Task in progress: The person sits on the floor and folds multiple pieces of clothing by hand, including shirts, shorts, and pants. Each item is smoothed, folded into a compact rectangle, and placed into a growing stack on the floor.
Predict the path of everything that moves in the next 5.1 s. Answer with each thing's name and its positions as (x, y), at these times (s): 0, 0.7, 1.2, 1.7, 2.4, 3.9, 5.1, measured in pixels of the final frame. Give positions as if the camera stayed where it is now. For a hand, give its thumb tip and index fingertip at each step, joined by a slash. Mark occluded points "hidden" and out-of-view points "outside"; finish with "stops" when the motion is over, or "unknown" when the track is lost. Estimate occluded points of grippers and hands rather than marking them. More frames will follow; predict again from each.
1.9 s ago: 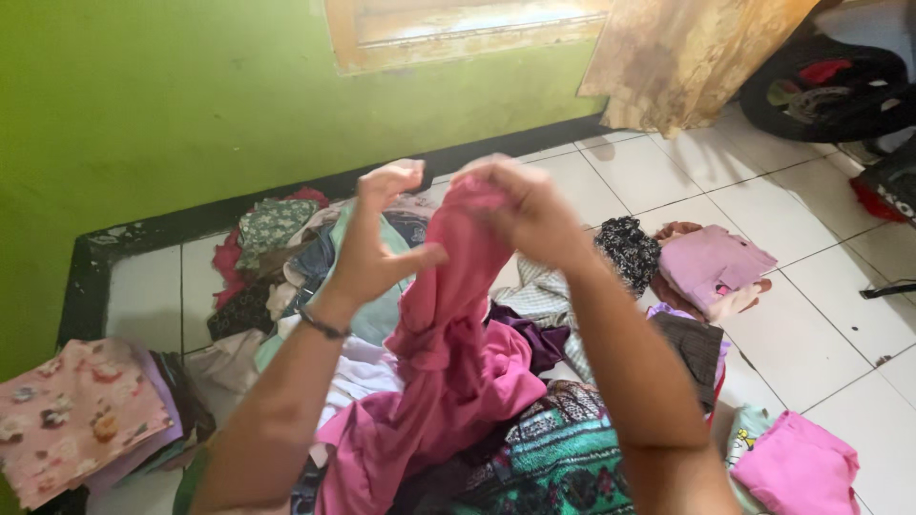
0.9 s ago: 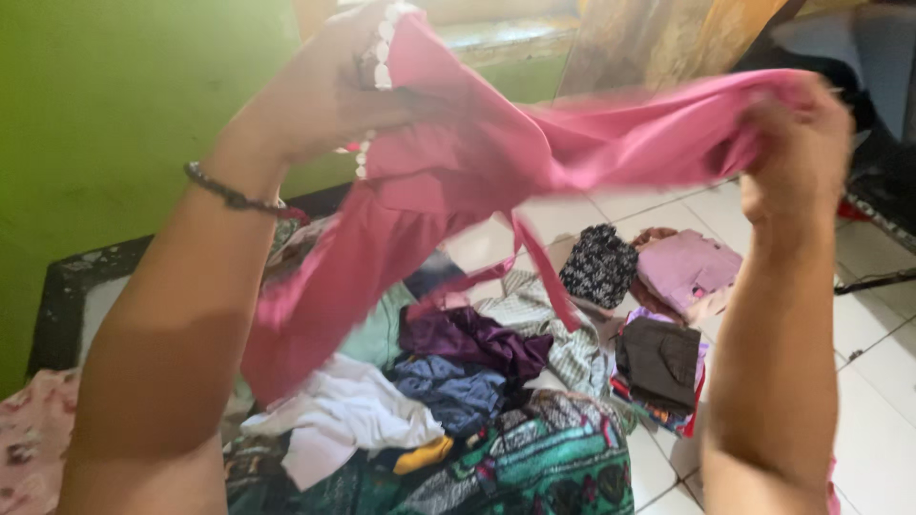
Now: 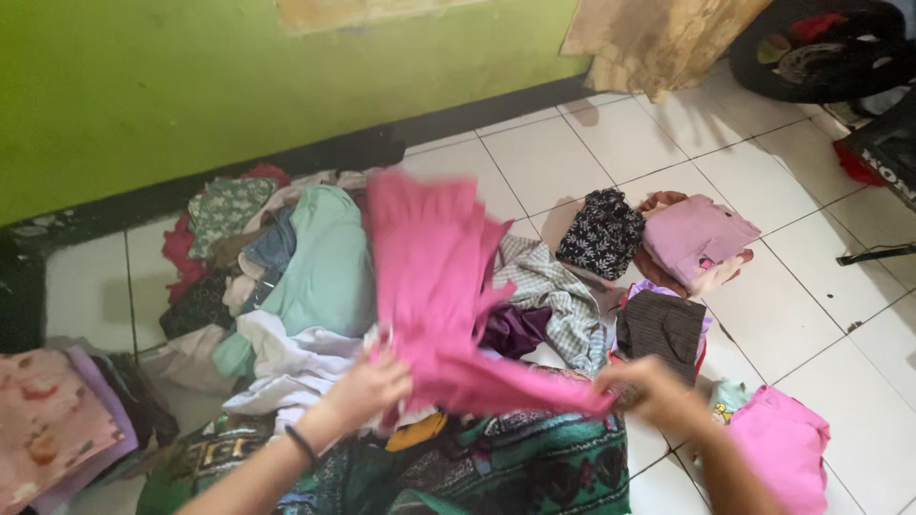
pink long-sleeved dress: (437, 293) (421, 309) (421, 297) (429, 303) (425, 299) (425, 320) (427, 309)
left hand: (402, 394)/(407, 385) (427, 420)/(408, 385) (416, 422)/(407, 404) (457, 416)/(441, 362) (467, 390)/(443, 336) (406, 368)/(392, 336) (426, 333)/(436, 304)
right hand: (617, 405)/(597, 391) (436, 280)/(437, 259) (436, 407)/(414, 356) (483, 303)/(488, 311) (503, 293)/(505, 283) (456, 301)/(441, 280) (435, 346)/(429, 316)

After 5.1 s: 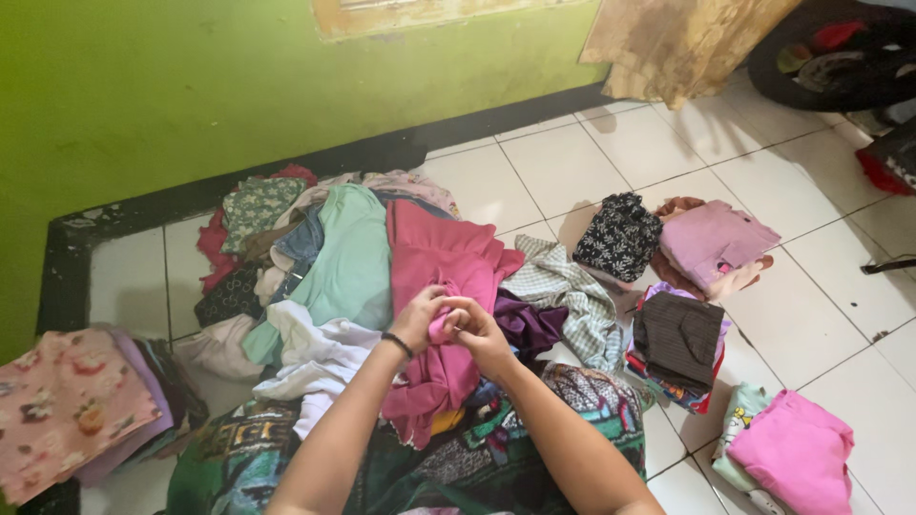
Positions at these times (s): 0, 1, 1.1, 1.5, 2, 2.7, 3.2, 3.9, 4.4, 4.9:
pink long-sleeved dress: (444, 298) (444, 298) (447, 298) (442, 297) (437, 283) (442, 278) (437, 284) (444, 360) (443, 352) (432, 348)
left hand: (442, 321)/(453, 293) (410, 411)/(395, 380) (414, 438)/(402, 388) (424, 403)/(418, 375) (401, 303)/(423, 302) (416, 325)/(403, 317) (416, 332)/(404, 316) (414, 348)/(422, 350) (408, 380)/(399, 378) (399, 353)/(420, 337)
right hand: (451, 333)/(446, 304) (432, 399)/(416, 376) (438, 432)/(410, 394) (431, 423)/(415, 395) (441, 304)/(438, 283) (429, 329)/(443, 293) (434, 359)/(424, 319) (445, 346)/(448, 338) (452, 310)/(462, 304) (440, 315)/(453, 328)

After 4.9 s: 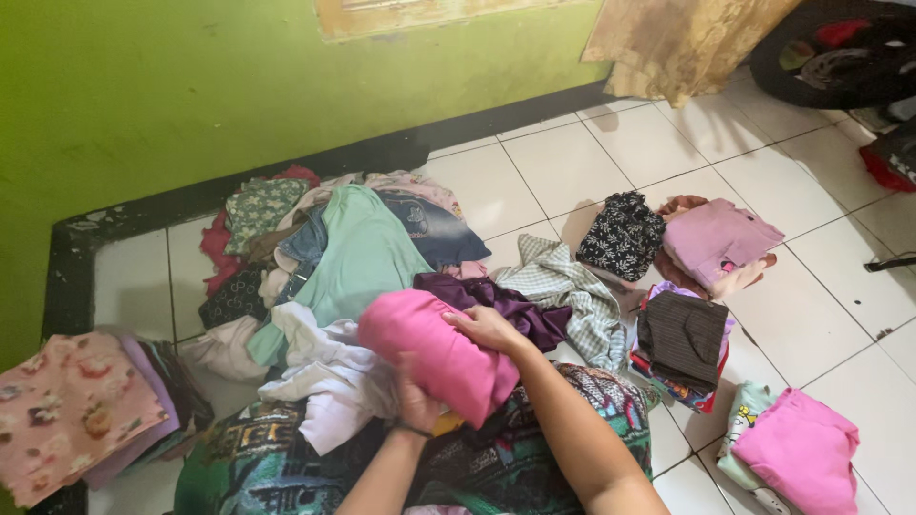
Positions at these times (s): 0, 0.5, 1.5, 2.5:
pink long-sleeved dress: (437, 352) (411, 356) (472, 322) outside
left hand: (403, 357)/(424, 341) (382, 332)/(417, 318) (439, 353)/(435, 334) (435, 369)/(438, 364)
right hand: (444, 319)/(458, 331) (447, 354)/(437, 336) (492, 355)/(479, 341) outside

